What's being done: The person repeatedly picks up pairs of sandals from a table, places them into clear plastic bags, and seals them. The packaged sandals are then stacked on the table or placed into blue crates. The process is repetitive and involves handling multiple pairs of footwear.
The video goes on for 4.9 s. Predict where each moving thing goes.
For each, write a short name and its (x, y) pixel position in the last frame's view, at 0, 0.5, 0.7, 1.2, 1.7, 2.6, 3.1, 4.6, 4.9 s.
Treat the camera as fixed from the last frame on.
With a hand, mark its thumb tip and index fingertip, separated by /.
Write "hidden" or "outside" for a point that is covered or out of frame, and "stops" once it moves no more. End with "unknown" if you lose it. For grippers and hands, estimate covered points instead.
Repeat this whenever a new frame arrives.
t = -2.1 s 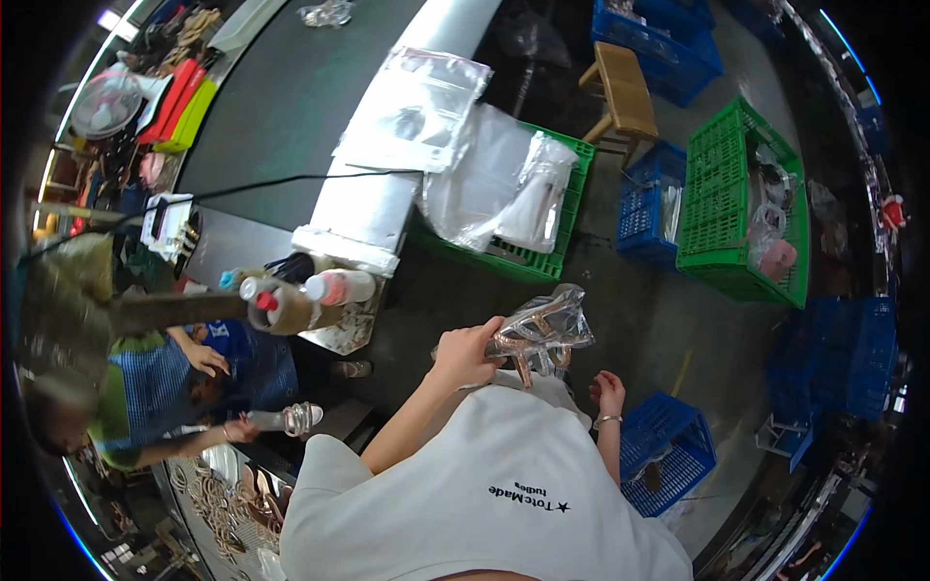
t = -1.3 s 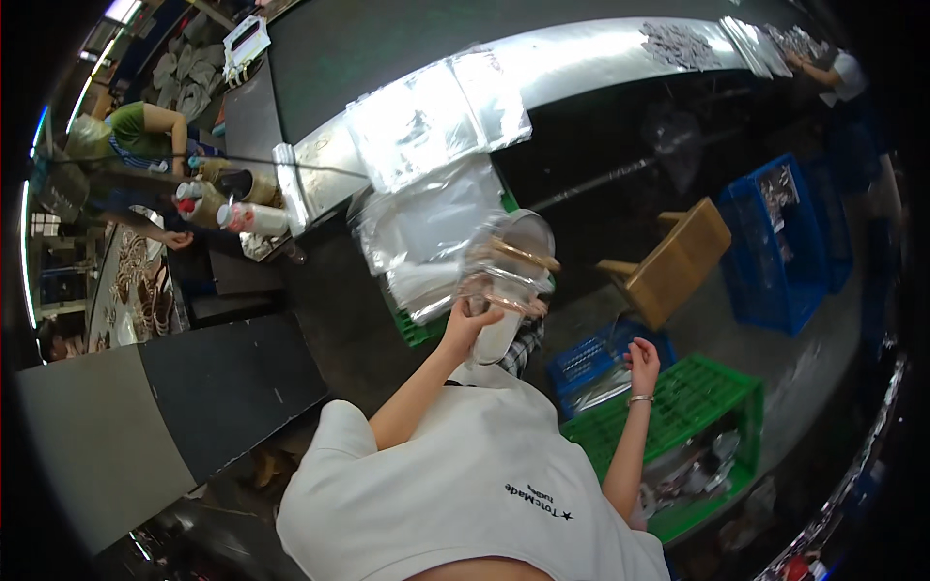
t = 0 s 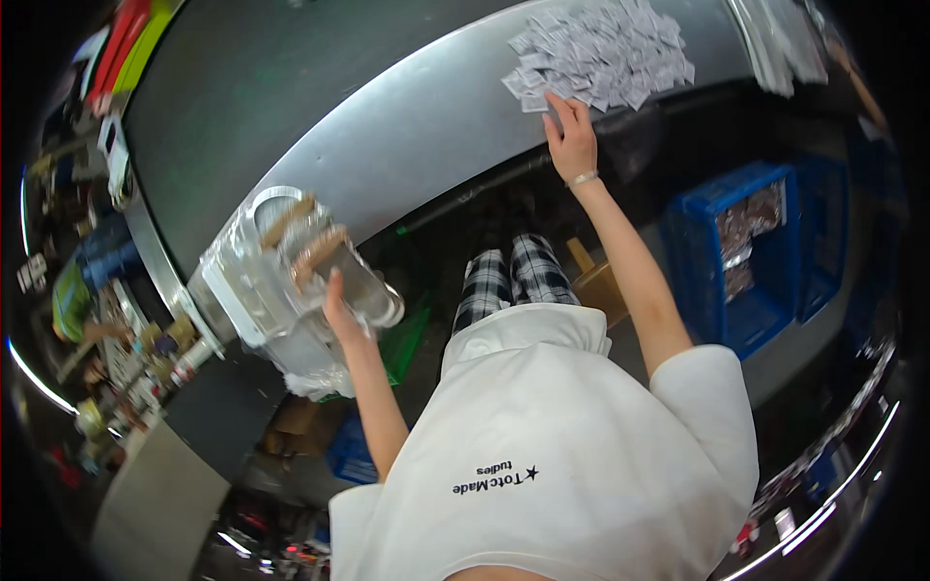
pair of silver strappy sandals: (320, 259) (274, 138) (235, 149) hidden hidden hidden hidden (330, 115) (364, 117)
small white packet: hidden hidden hidden (594, 155) (595, 146) (577, 144) (583, 142) (706, 184) (601, 183)
left hand: (333, 276)/(342, 262) (263, 165)/(263, 160) (242, 160)/(245, 155) (298, 152)/(285, 149) unknown
right hand: (549, 117)/(550, 98) (584, 214)/(587, 214) (591, 189)/(592, 189) (593, 159)/(599, 157) (614, 169)/(616, 173) (574, 148)/(575, 148) (576, 146)/(577, 149) (690, 186)/(699, 191) (665, 62)/(671, 57)

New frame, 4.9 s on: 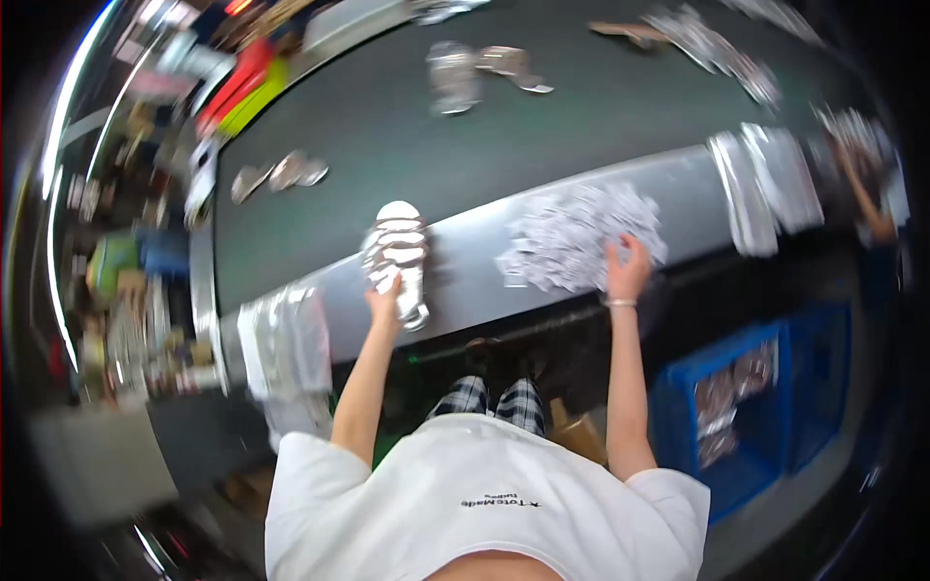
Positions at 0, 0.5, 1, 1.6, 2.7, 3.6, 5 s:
pair of silver strappy sandals: (397, 261) (322, 310) (308, 323) (324, 332) (274, 240) (362, 270) (364, 252)
small white packet: (545, 346) (362, 328) hidden hidden hidden hidden hidden
clear bag with white header: (283, 341) (283, 341) (271, 353) (279, 349) (266, 229) (366, 268) (351, 258)
left hand: (402, 276)/(383, 276) (355, 318)/(347, 315) (314, 344)/(312, 338) (297, 343)/(298, 341) (313, 296)/(319, 276) (392, 305)/(389, 291) (358, 324)/(359, 306)
right hand: (614, 248)/(620, 244) (371, 329)/(373, 323) (356, 329)/(361, 314) (359, 331)/(374, 313) (322, 242)/(332, 249) (428, 269)/(431, 243) (458, 281)/(438, 276)

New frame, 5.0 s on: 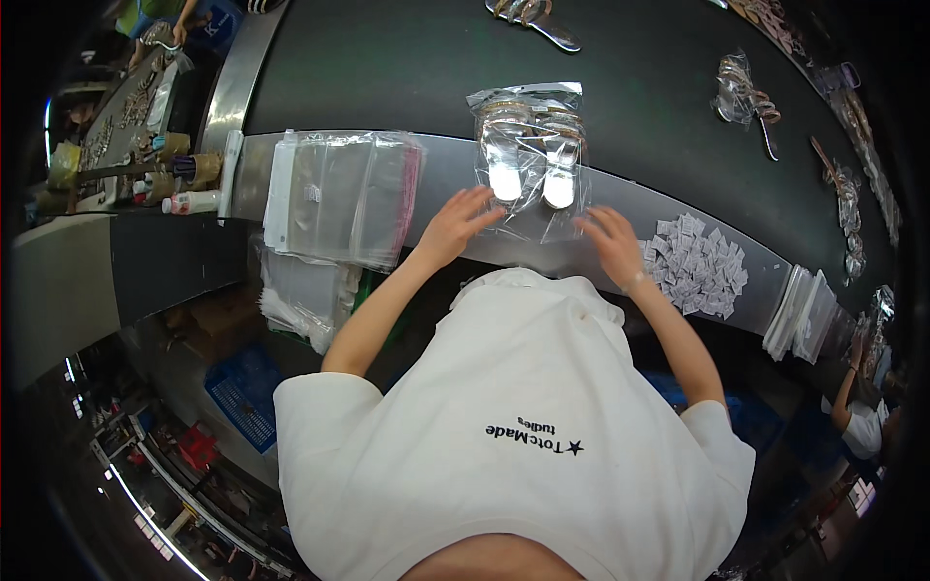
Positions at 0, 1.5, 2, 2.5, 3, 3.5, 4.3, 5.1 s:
pair of silver strappy sandals: (529, 153) (774, 295) stops
clear bag with white header: (529, 160) (771, 304) (772, 292) stops
silver strappy sandal: outside outside outside (470, 44) (536, 185) (547, 172) (492, 184) (492, 184)
thin clear plastic sleeve: hidden hidden hidden hidden (289, 289) (299, 285) (387, 195) (464, 201)
left hand: (476, 223)/(492, 207) (481, 192)/(483, 189) (441, 48)/(436, 40) (463, 26)/(432, 24) (399, 216)/(388, 213) (331, 264)/(326, 267) (419, 181)/(440, 163) (432, 201)/(434, 215)
right hand: (603, 241)/(590, 226) (746, 300)/(759, 309) (737, 230)/(749, 227) (553, 41)/(555, 20) (546, 219)/(544, 167) (568, 215)/(560, 176) (458, 188)/(450, 167) (513, 189)/(521, 189)

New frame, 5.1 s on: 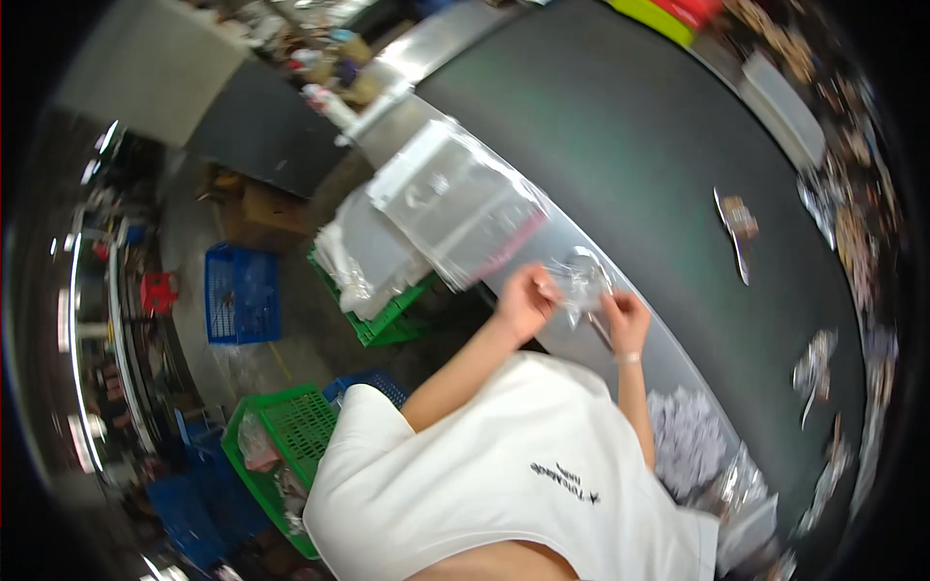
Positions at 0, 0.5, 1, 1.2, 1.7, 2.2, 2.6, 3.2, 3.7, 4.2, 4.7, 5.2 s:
silver strappy sandal: (589, 290) (601, 304) (588, 334) (598, 304) (614, 293) (613, 281) (630, 246) (573, 228) (521, 281) (494, 286) (619, 238) (607, 291)
silver strappy sandal: (735, 232) (735, 232) (735, 232) (735, 232) (735, 232) (735, 232) (751, 257) (611, 229) (543, 264) (527, 271) (667, 257) (648, 316)
thin clear plastic sleeve: (574, 288) (560, 299) (567, 305) (612, 290) (616, 297) (618, 280) (633, 248) (573, 258) (528, 305) (498, 308) (606, 272) (606, 292)
small white packet: hidden hidden hidden hidden hidden (646, 403) (747, 296) (591, 271) (553, 296) (526, 295) (645, 277) (633, 324)
clear bag with white header: (458, 200) (458, 200) (458, 200) (458, 200) (458, 200) (458, 200) (458, 200) (458, 200) (461, 209) (490, 230) (652, 231) (630, 305)
left hand: (539, 267)/(534, 279) (535, 263)/(548, 267) (588, 316)/(594, 311) (599, 346)/(609, 339) (596, 255)/(620, 265) (593, 251)/(617, 260) (609, 226)/(619, 231) (569, 235)/(568, 225) (477, 219)/(476, 217) (516, 240)/(526, 232) (584, 284)/(593, 257) (587, 325)/(596, 316)
right hand: (599, 298)/(603, 302) (595, 356)/(619, 335) (598, 370)/(609, 350) (602, 342)/(602, 335) (645, 379)/(656, 374) (648, 401)/(655, 400) (747, 291)/(754, 297) (595, 274)/(597, 278) (555, 297)/(568, 299) (536, 291)/(541, 291) (648, 279)/(640, 286) (617, 322)/(638, 323)

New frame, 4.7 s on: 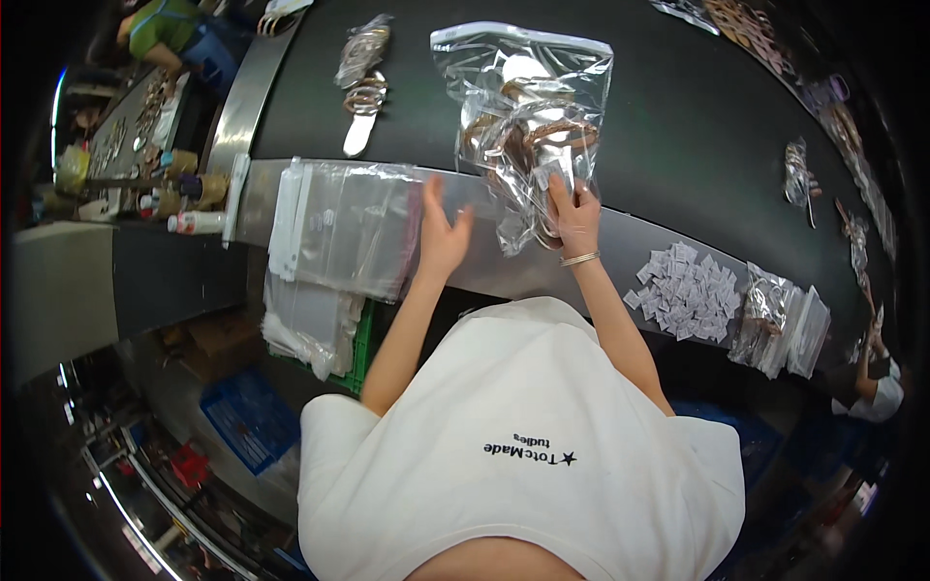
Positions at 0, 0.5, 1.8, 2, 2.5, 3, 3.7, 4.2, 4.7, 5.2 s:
silver strappy sandal: (497, 157) (524, 209) (536, 182) (537, 186) (526, 227) (818, 298) (769, 309) (759, 325) stops
silver strappy sandal: (552, 145) (575, 209) (590, 194) (589, 206) (583, 247) (794, 316) (775, 328) stops
thin clear plastic sleeve: (504, 196) (522, 211) (536, 182) (536, 186) (523, 226) hidden hidden hidden hidden hidden
small white packet: (546, 177) (570, 223) hidden hidden hidden hidden hidden hidden hidden hidden
clear bag with white header: (523, 131) (551, 208) (567, 191) (574, 199) (563, 232) (813, 326) (771, 317) (766, 323) stops
silver strappy sandal: (363, 113) (363, 113) (363, 113) (363, 113) (363, 113) (363, 113) (370, 124) (475, 130) (578, 218) (578, 218)
plastic-wrapped silver sandal: (363, 51) (363, 51) (363, 51) (363, 51) (363, 51) (363, 51) (363, 51) (363, 51) (363, 51) (462, 111)
left hand: (490, 222)/(482, 191) (525, 253)/(530, 238) (493, 253)/(507, 248) (486, 245)/(491, 240) (503, 243)/(499, 253) (672, 137)/(682, 111) (393, 132)/(365, 126) (486, 152)/(476, 144) (450, 110)/(446, 89) (477, 120)/(465, 107)
right hand: (549, 178)/(549, 187) (554, 231)/(575, 218) (598, 277)/(593, 260) (598, 265)/(596, 260) (613, 252)/(599, 274) (780, 299)/(781, 293) (767, 322)/(758, 316) (664, 258)/(680, 250) (679, 266)/(683, 257) (681, 275)/(687, 276)

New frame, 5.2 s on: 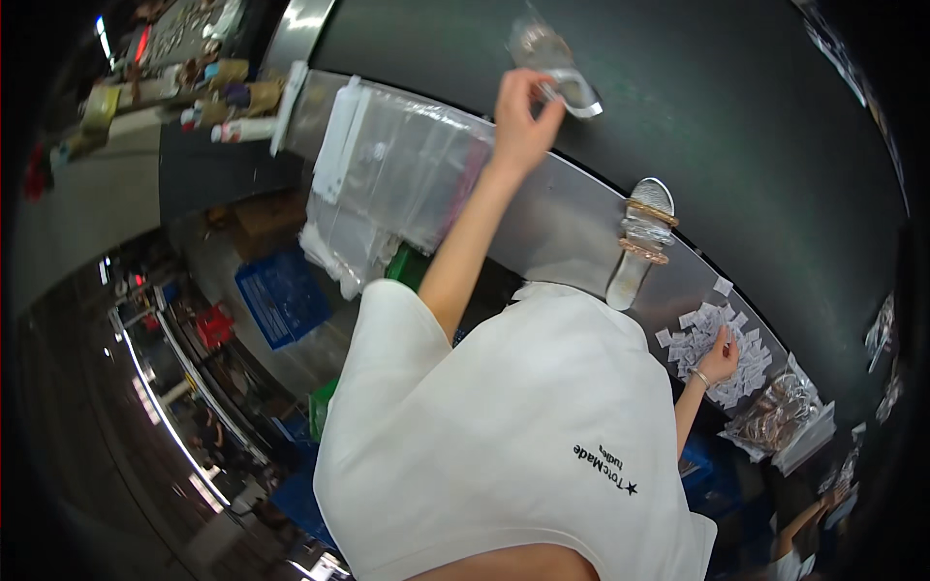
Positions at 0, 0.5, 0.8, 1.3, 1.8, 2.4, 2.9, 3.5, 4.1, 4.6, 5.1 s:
silver strappy sandal: (642, 241) (641, 239) (629, 238) (526, 206) (495, 210) (465, 217) (492, 189) (665, 156) (647, 227) stops
plastic-wrapped silver sandal: (552, 70) (554, 176) (561, 181) (483, 204) (486, 235) (457, 232) (478, 199) (583, 142) (596, 189) stops
small white packet: hidden (621, 276) (628, 266) (540, 263) (527, 243) (484, 228) (506, 195) (636, 184) hidden hidden hidden
clear bag with white header: (403, 163) (403, 163) (403, 163) (395, 165) (408, 163) (407, 174) (422, 172) (618, 150) (622, 201) (615, 209) (615, 208)
left hand: (560, 101)/(549, 81) (551, 189)/(530, 142) (553, 176)/(542, 144) (446, 185)/(445, 163) (449, 176)/(448, 169) (418, 185)/(421, 175) (448, 208)/(447, 191) (565, 285)/(578, 243) (558, 243)/(566, 247) (540, 240)/(550, 251) (534, 238)/(543, 251)
right hand: (723, 330)/(728, 332) (619, 282)/(642, 278) (625, 264)/(642, 255) (533, 262)/(550, 233) (524, 247)/(551, 228) (482, 239)/(503, 229) (490, 211)/(515, 198) (628, 191)/(645, 200) (590, 255)/(614, 243) (551, 268)/(559, 270) (556, 279)/(567, 281)

